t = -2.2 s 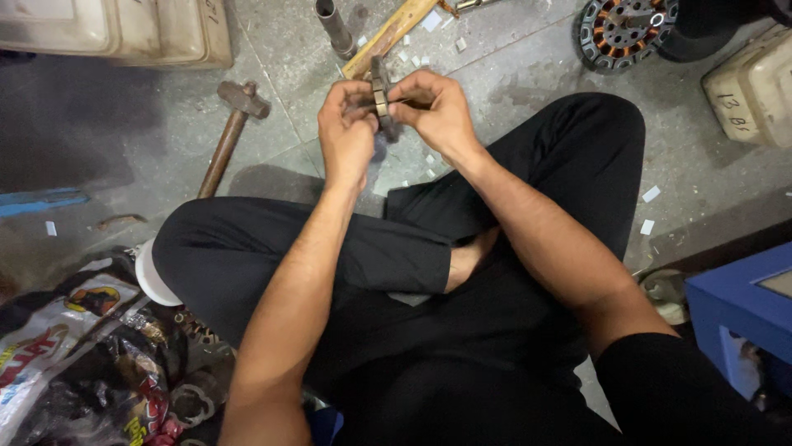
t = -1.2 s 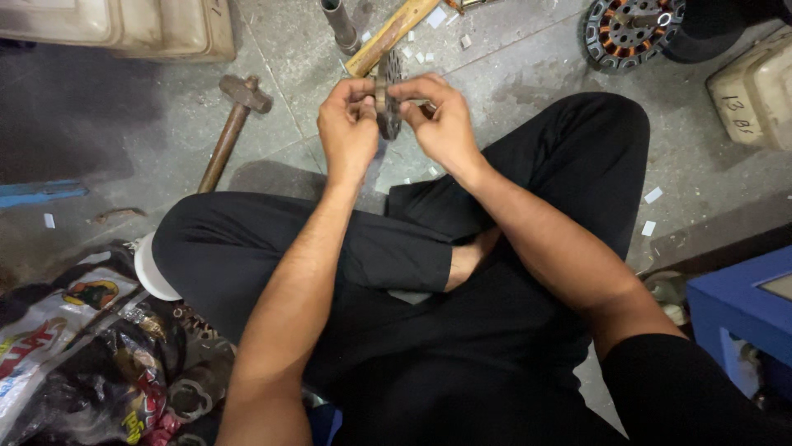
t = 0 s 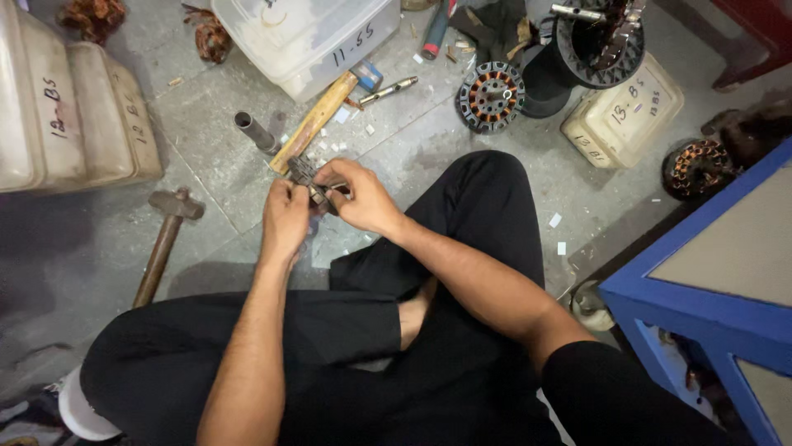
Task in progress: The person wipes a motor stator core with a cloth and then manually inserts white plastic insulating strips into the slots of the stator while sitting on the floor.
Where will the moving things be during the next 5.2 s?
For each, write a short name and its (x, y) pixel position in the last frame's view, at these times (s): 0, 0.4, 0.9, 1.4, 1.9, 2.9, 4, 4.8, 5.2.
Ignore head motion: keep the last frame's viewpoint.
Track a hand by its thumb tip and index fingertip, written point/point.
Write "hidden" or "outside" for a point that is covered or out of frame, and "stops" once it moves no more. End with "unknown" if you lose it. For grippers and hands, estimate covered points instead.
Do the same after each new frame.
left hand: (302, 187)/(305, 193) (280, 189)/(275, 176) (275, 184)/(275, 172) (280, 184)/(278, 174) (282, 181)/(280, 170) (289, 197)/(267, 160) (289, 186)/(281, 177) (291, 194)/(280, 172) (292, 200)/(281, 173)
right hand: (330, 194)/(319, 179) (329, 198)/(314, 175) (321, 215)/(296, 184) (323, 213)/(297, 195) (324, 212)/(313, 193) (332, 180)/(325, 160) (319, 174)/(320, 173) (323, 196)/(309, 195) (316, 197)/(304, 191)

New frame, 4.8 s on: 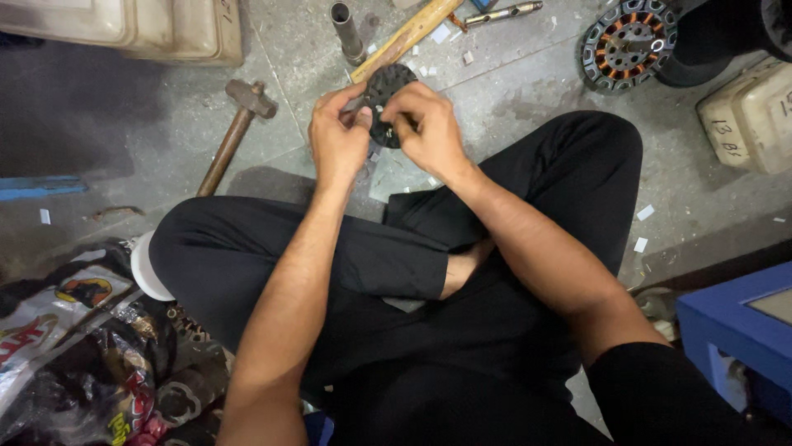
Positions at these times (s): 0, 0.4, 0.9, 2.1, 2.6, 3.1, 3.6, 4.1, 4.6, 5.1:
dark round slotted stator core: (390, 104) (386, 103) (387, 102) (387, 100) (379, 93) (390, 94) (377, 93) (377, 105) (371, 99) (380, 111)
left hand: (366, 109)/(360, 81) (365, 116)/(360, 82) (366, 121)/(359, 88) (381, 101)/(371, 94) (367, 96)/(364, 83) (378, 105)/(372, 87) (365, 109)/(350, 73) (370, 117)/(353, 77) (367, 100)/(353, 76) (372, 122)/(358, 86)
right hand: (401, 118)/(387, 114) (392, 118)/(383, 108) (402, 137)/(373, 106) (392, 116)/(398, 114) (395, 110)/(396, 102) (391, 108)/(396, 107) (407, 101)/(420, 93) (413, 114)/(408, 91) (391, 129)/(376, 99) (390, 131)/(380, 107)

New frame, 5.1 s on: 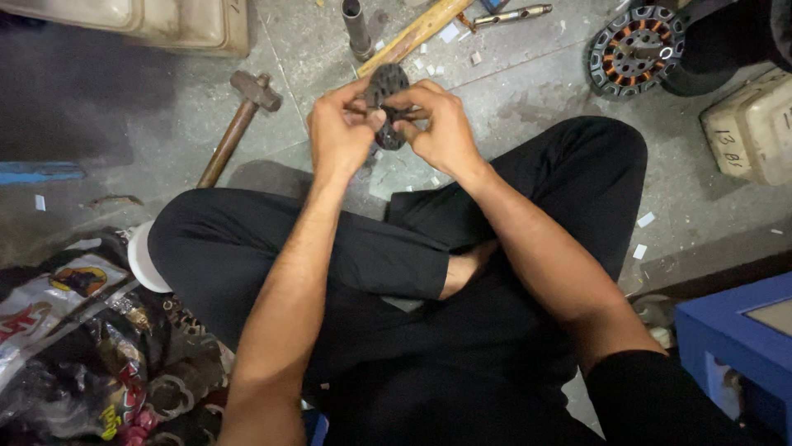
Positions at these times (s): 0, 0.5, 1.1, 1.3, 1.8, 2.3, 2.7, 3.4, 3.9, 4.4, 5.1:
dark round slotted stator core: (389, 107) (396, 114) (390, 110) (387, 106) (394, 101) (392, 96) (376, 101) (375, 89) stops
left hand: (379, 117)/(366, 81) (375, 115)/(376, 88) (381, 99)/(368, 83) (374, 91)/(369, 89) (379, 102)/(374, 81) (373, 96)/(370, 76) (344, 100)/(338, 78) (746, 428)/(790, 417) (761, 422)/(786, 417) (751, 411)/(770, 407) (558, 360)/(576, 336)
right hand: (397, 127)/(388, 102) (404, 118)/(393, 110) (396, 124)/(392, 104) (392, 125)/(387, 105) (392, 111)/(399, 97) (400, 109)/(402, 95) (391, 219)/(384, 224) (321, 386)/(308, 398) (317, 385)/(304, 392) (316, 387)/(303, 391) (495, 258)/(468, 246)

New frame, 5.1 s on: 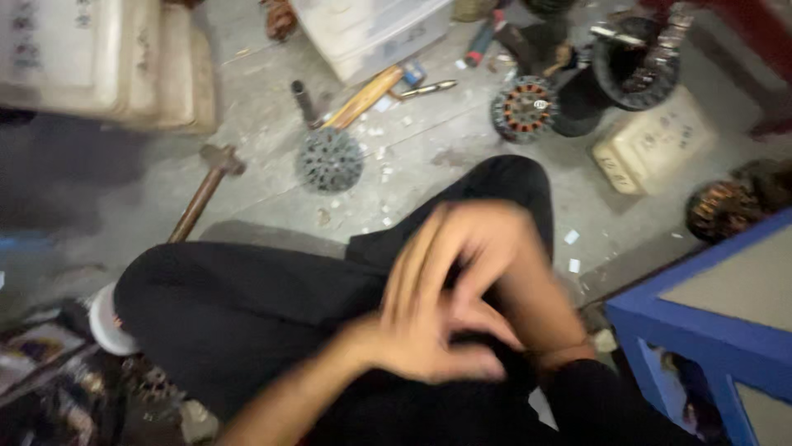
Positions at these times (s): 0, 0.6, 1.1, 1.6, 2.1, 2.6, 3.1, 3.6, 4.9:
dark round slotted stator core: (329, 160) (337, 162) (329, 181) (323, 189) (319, 192) (325, 177) (342, 188) (335, 202) (34, 179)
dark dirty cloth: (535, 51) (529, 41) (524, 18) (315, 142) (326, 161) (375, 130) (355, 147) (343, 157) (352, 182)
left hand: (491, 352)/(504, 331) (360, 180)/(313, 123) (274, 166)/(319, 135) (252, 169)/(307, 143) (275, 181)/(317, 153) (267, 163)/(304, 140) (296, 171)/(333, 153) (293, 186)/(332, 165) outside
right hand: (431, 276)/(408, 269) (507, 78)/(538, 52) (546, 30)/(561, 33) (354, 162)/(357, 132) (303, 196)/(294, 162) (410, 125)/(416, 102) (361, 147)/(368, 145) (325, 175)/(331, 155) (334, 201)/(317, 189)

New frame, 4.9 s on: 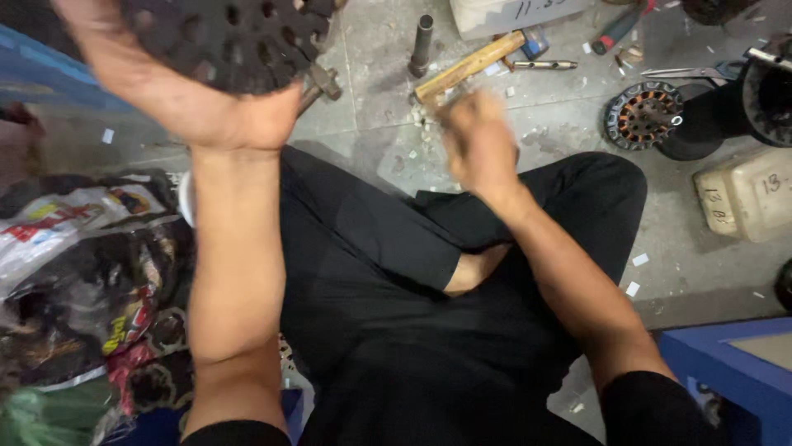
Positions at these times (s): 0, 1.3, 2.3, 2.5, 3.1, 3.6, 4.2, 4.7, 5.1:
dark round slotted stator core: (229, 25) (426, 147) (445, 138) stops
dark dirty cloth: (455, 134) (575, 80) stops
translucent tub of white strips marked 12-BS: outside outside outside outside outside (451, 117) (505, 235) (483, 226) (469, 202)
translucent lid marked 12-BS: outside outside outside outside outside (436, 97) (510, 226) (483, 216) (569, 217)
left hand: outside (430, 107)/(439, 103) (378, 58)/(386, 54) (310, 36)/(309, 35) outside/(146, 2) (397, 94)/(416, 34) (486, 180)/(531, 140) (476, 166)/(511, 143) (445, 157)/(476, 105)
right hand: (437, 146)/(427, 128) (443, 103)/(442, 93) (496, 52)/(494, 43) (389, 21)/(399, 5) outside (376, 216)/(359, 182) (387, 232)/(385, 221) (368, 230)/(370, 218) (499, 290)/(552, 302)

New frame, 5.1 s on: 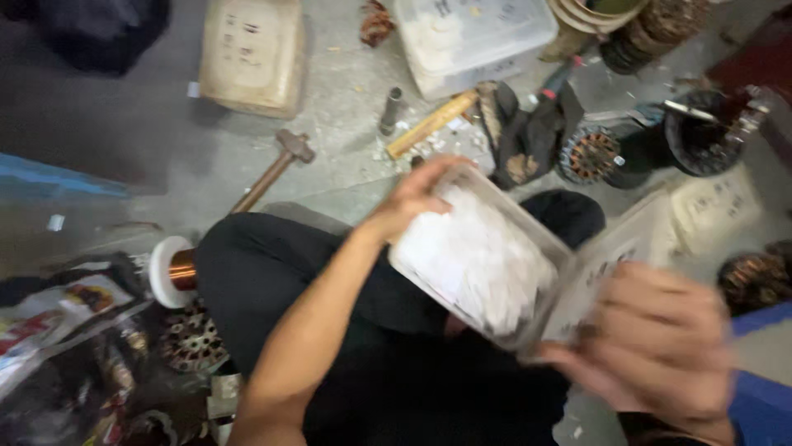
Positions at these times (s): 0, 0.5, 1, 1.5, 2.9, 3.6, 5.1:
translucent tub of white strips marked 12-BS: (476, 254) (531, 252) (313, 71) (271, 50) (246, 48) stops
translucent lid marked 12-BS: (603, 275) (675, 306) (442, 61) hidden hidden hidden hidden
small white insulating strip: hidden hidden hidden hidden (370, 105) (464, 172) (460, 182)
left hand: (448, 214)/(471, 165) (437, 179)/(469, 137) (246, 89)/(212, 25) (222, 72)/(185, 33) (353, 112)/(348, 93) (455, 173)/(451, 170) (458, 182)/(453, 174)
right hand: (546, 347)/(595, 352) (621, 430)/(624, 380) (417, 103)/(438, 76) (291, 63)/(278, 36) (376, 36)/(345, 83) (495, 160)/(495, 186) (467, 183)/(469, 178)

